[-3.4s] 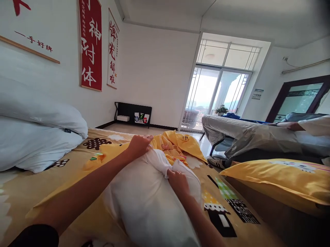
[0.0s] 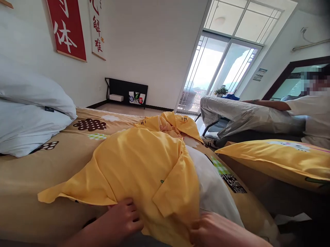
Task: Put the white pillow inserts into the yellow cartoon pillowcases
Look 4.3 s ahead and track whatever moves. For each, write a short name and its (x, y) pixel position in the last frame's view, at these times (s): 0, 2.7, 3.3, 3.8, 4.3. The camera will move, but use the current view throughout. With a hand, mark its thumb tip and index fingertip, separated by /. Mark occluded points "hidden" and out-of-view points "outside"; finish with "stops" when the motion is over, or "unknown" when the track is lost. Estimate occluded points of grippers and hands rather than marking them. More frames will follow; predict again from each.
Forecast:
white pillow insert: (214, 189) (174, 193) (181, 170) (169, 163) (172, 156)
yellow cartoon pillowcase: (142, 175) (170, 160) (149, 134) (123, 146) (110, 156)
left hand: (138, 223)/(135, 228) (120, 133)/(113, 124) (115, 126)/(112, 126) (127, 122)/(125, 111) (142, 164)/(138, 161)

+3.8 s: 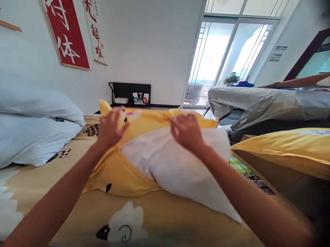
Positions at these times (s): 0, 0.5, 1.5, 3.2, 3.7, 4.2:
white pillow insert: (178, 165) (181, 156) (183, 147) (175, 147) (168, 144) (163, 143)
yellow cartoon pillowcase: (126, 151) (117, 161) (126, 162) (119, 153) (122, 152) hidden
crumpled yellow pillowcases: (196, 119) (196, 119) (196, 119) (196, 119) (169, 110) (170, 118)
left hand: (130, 125)/(126, 114) (150, 167)/(145, 163) (168, 155)/(169, 153) (160, 155)/(160, 152) (162, 155)/(163, 153) (162, 152)/(165, 152)
right hand: (172, 127)/(167, 119) (166, 176)/(155, 164) unknown

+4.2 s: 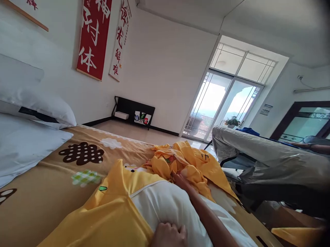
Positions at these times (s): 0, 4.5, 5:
white pillow insert: (178, 209) (171, 174) outside
yellow cartoon pillowcase: hidden (304, 180) (170, 196)
left hand: (180, 239)/(182, 234) (163, 230)/outside unknown

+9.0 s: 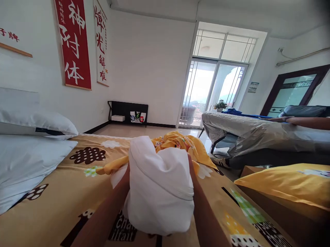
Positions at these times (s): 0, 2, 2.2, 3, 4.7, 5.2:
white pillow insert: (157, 185) (143, 184) (142, 193) (147, 188) (145, 200) (163, 181)
yellow cartoon pillowcase: (119, 165) (173, 164) (173, 164) (173, 164) (157, 171) (128, 155)
right hand: (166, 158)/(162, 160) (165, 167)/(160, 166) (154, 178)/(149, 176) (136, 195)/(137, 173) (150, 201)/(142, 199) (181, 158)/(183, 150)

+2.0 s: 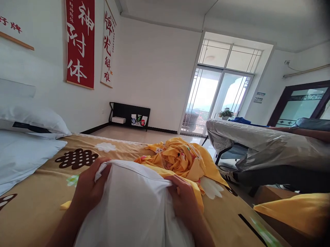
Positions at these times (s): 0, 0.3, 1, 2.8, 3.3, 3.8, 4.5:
white pillow insert: (135, 206) (132, 225) (141, 214) (135, 231) (161, 202) (125, 213) (157, 215)
yellow cartoon pillowcase: (178, 182) (178, 182) (178, 182) (156, 188) (118, 165) (161, 186) (157, 168)
right hand: (168, 186)/(160, 183) (150, 208)/(144, 204) (121, 232)/(127, 195) (142, 244)/(130, 240) (190, 174)/(193, 164) (127, 234)/(114, 211) (174, 181)/(173, 176)

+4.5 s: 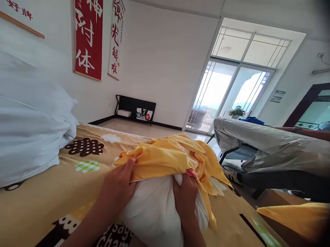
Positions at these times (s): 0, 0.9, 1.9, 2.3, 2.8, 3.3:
white pillow insert: (157, 206) (140, 208) (131, 210) (131, 213) outside outside
yellow cartoon pillowcase: (160, 161) (152, 171) (153, 176) (142, 171) (180, 202) (199, 155)
left hand: (132, 172)/(137, 161) (130, 171)/(133, 174) (123, 176)/(134, 170) (139, 178)/(145, 179) outside (173, 202)/(173, 198)
right hand: (177, 176)/(175, 171) (146, 222)/(145, 196) (151, 213)/(147, 192) (125, 196)/(126, 182) unknown

